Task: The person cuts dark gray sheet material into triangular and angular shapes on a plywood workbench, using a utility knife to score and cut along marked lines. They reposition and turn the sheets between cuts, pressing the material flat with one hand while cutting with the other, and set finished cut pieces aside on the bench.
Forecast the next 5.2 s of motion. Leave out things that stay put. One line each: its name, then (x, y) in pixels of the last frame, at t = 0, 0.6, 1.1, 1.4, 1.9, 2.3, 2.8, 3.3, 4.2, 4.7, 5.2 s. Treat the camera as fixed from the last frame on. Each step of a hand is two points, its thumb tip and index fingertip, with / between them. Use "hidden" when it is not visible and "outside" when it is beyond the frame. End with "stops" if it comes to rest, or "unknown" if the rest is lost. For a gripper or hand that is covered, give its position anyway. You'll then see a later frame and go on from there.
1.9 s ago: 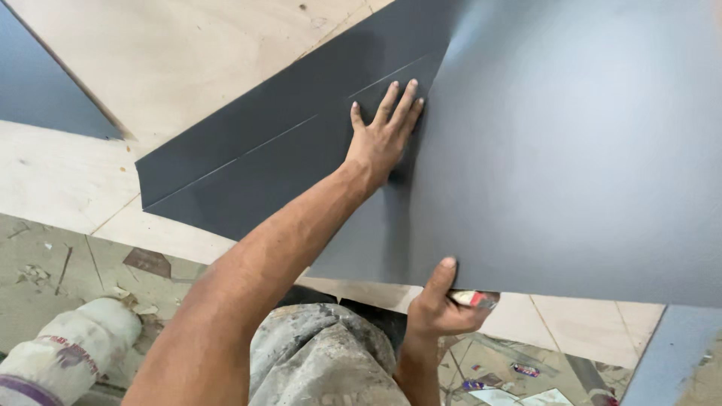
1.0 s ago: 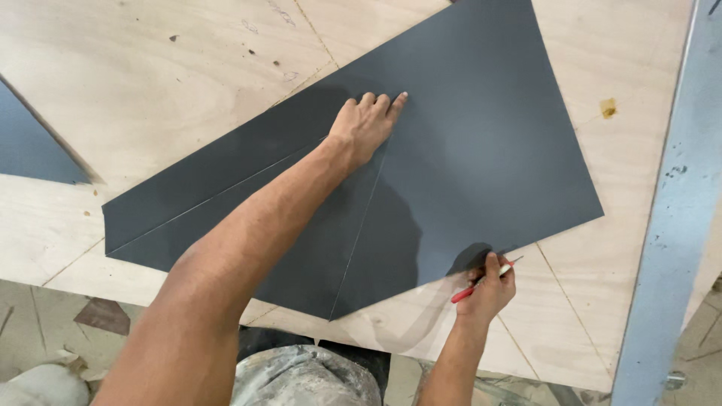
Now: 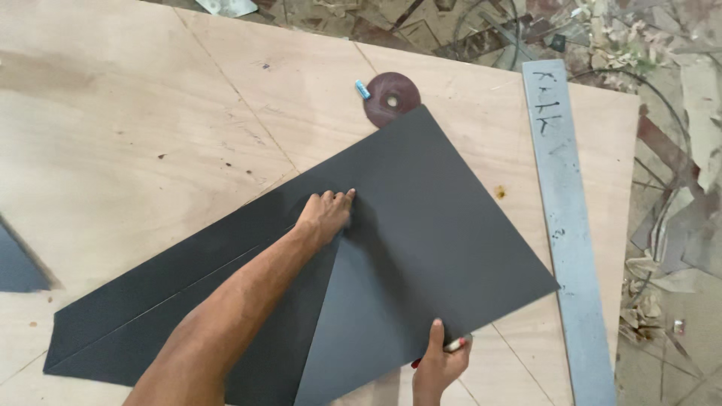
red and white utility knife: (451, 346) (435, 370) outside outside (401, 241) (414, 237) (441, 245) (392, 224) (108, 145) (134, 154) (245, 186)
large angular dark gray sheet: (361, 276) (353, 261) (346, 283) (335, 288) (335, 288) (361, 269) (353, 275) (334, 258) (341, 277) stops
left hand: (326, 225)/(351, 188) (335, 222)/(362, 192) (353, 247)/(383, 239) (357, 250)/(385, 242) (359, 248)/(392, 233) (333, 238)/(338, 202) (172, 203)/(95, 166) (173, 202)/(116, 163) (166, 201)/(127, 165) (170, 205)/(127, 165) (184, 210)/(127, 166)
right hand: (440, 324)/(444, 329) (426, 341)/(433, 350) outside (360, 405)/outside (379, 241)/(399, 247) (393, 239)/(408, 246) (421, 245)/(433, 250) (375, 215)/(382, 202) (106, 152)/(137, 148) (142, 164)/(164, 158) (242, 197)/(262, 190)

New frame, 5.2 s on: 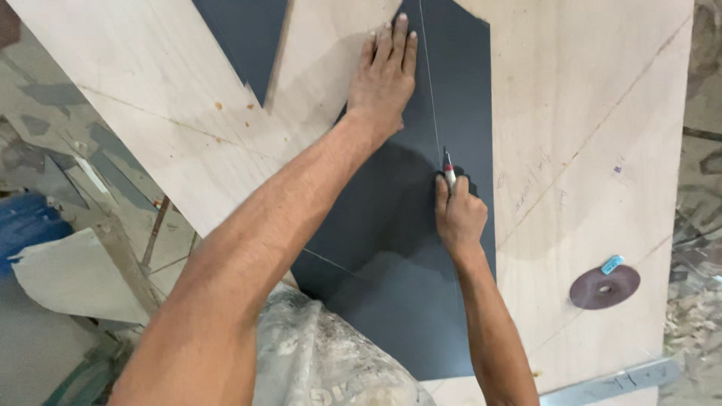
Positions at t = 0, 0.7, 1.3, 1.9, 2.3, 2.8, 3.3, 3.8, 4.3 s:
red and white utility knife: (449, 173) (451, 162) (440, 144) (453, 254) (455, 254) (458, 243) (453, 234) (447, 272) (470, 311)
left hand: (388, 114)/(410, 31) (406, 223)/(425, 167) (401, 217)/(426, 155) (400, 227)/(419, 156) (400, 223)/(418, 155) (421, 266)/(431, 211) (415, 253)/(432, 205) (415, 263)/(431, 209) (411, 263)/(426, 211)
right hand: (437, 178)/(452, 192) (437, 167)/(456, 176) (434, 153)/(449, 164) (445, 256)/(456, 269) (438, 254)/(456, 266) (442, 245)/(460, 255) (447, 242)/(455, 246) (441, 283)/(453, 291) (456, 311)/(465, 320)

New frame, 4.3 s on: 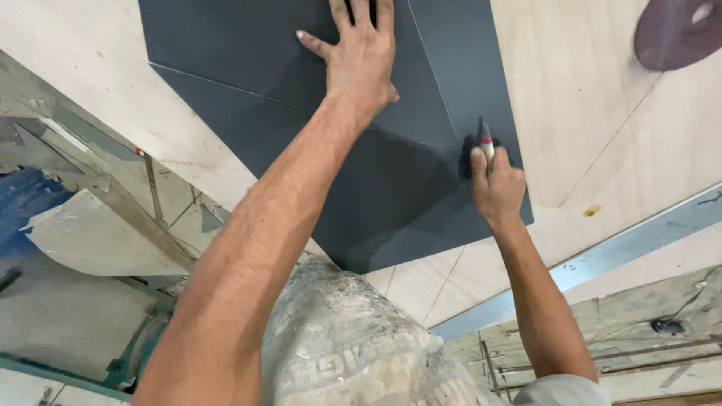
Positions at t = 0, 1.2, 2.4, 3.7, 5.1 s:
red and white utility knife: (486, 147) (450, 125) (452, 136) (460, 159) (506, 91)
left hand: (389, 94)/outside (425, 113)/(392, 18) (425, 119)/(401, 40) (424, 121)/(398, 34) (434, 118)/(401, 15)
right hand: (466, 151)/(482, 163) (447, 134)/(463, 145) (449, 148)/(465, 158) (455, 165)/(472, 175) (468, 119)/(512, 86)

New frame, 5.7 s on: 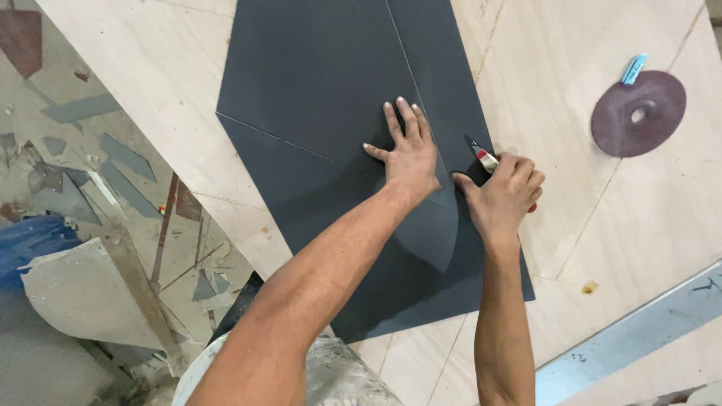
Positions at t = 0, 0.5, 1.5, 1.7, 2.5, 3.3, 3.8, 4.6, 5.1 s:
red and white utility knife: (487, 160) (453, 63) outside outside outside (405, 260) (401, 240) (441, 223) (320, 147)
large angular dark gray sheet: (395, 197) (383, 177) (357, 101) (345, 100) (341, 116) (395, 261) (408, 256) (415, 226) (399, 223)
long dark gray triangular piece: hidden hidden hidden hidden hidden (290, 56) (266, 25) outside outside
left hand: (436, 190)/(413, 107) (411, 154)/(410, 75) (368, 61)/outside (349, 12)/outside (345, 19)/outside outside outside outside outside
right hand: (457, 179)/(497, 158) (428, 75)/(473, 50) outside outside outside (405, 248)/(415, 245) (396, 233)/(411, 231) (432, 215)/(438, 216) (359, 137)/(334, 128)

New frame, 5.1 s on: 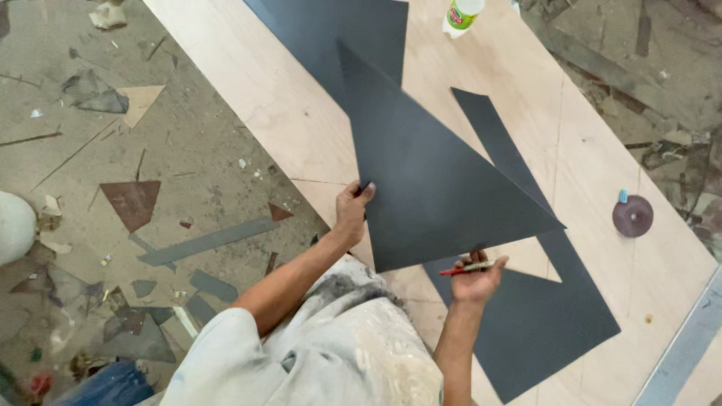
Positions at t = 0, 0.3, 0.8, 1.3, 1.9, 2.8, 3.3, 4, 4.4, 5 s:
red and white utility knife: (472, 267) (465, 260) (506, 301) (523, 389) outside outside outside hidden hidden outside
long dark gray triangular piece: (429, 180) (447, 181) (495, 230) (618, 333) outside outside outside (638, 361) (604, 364) outside
wide dark gray triangular piece: (333, 34) (333, 34) (365, 109) (353, 85) (340, 59) (354, 66) stops
small dark gray triangular piece: hidden hidden hidden hidden hidden hidden hidden hidden outside (275, 6)
left hand: (373, 184)/(377, 184) (377, 160)/(387, 170) (328, 127)/(330, 141) unknown
right hand: (501, 259)/(479, 255) (476, 240)/(475, 245) (519, 285)/(513, 274) outside/(554, 388) outside outside outside (505, 354)/(503, 360) (414, 349)/(412, 349) outside

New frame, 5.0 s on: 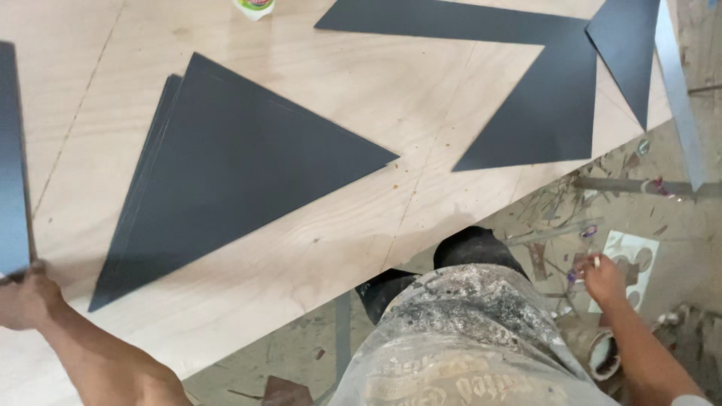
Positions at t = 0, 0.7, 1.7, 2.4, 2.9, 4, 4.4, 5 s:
red and white utility knife: (594, 263) (499, 209) (570, 153) (576, 165) (583, 168) (577, 149) (576, 153) (575, 158)
small dark gray triangular piece: (114, 252) (230, 234) (528, 125) (519, 129) (518, 133) (522, 118) (515, 117) (522, 126)
right hand: (582, 258)/(578, 256) (492, 210)/(489, 212) (557, 154)/(557, 154) (566, 164)/(569, 161) (574, 164)/(576, 163) (568, 134)/(568, 135) unknown

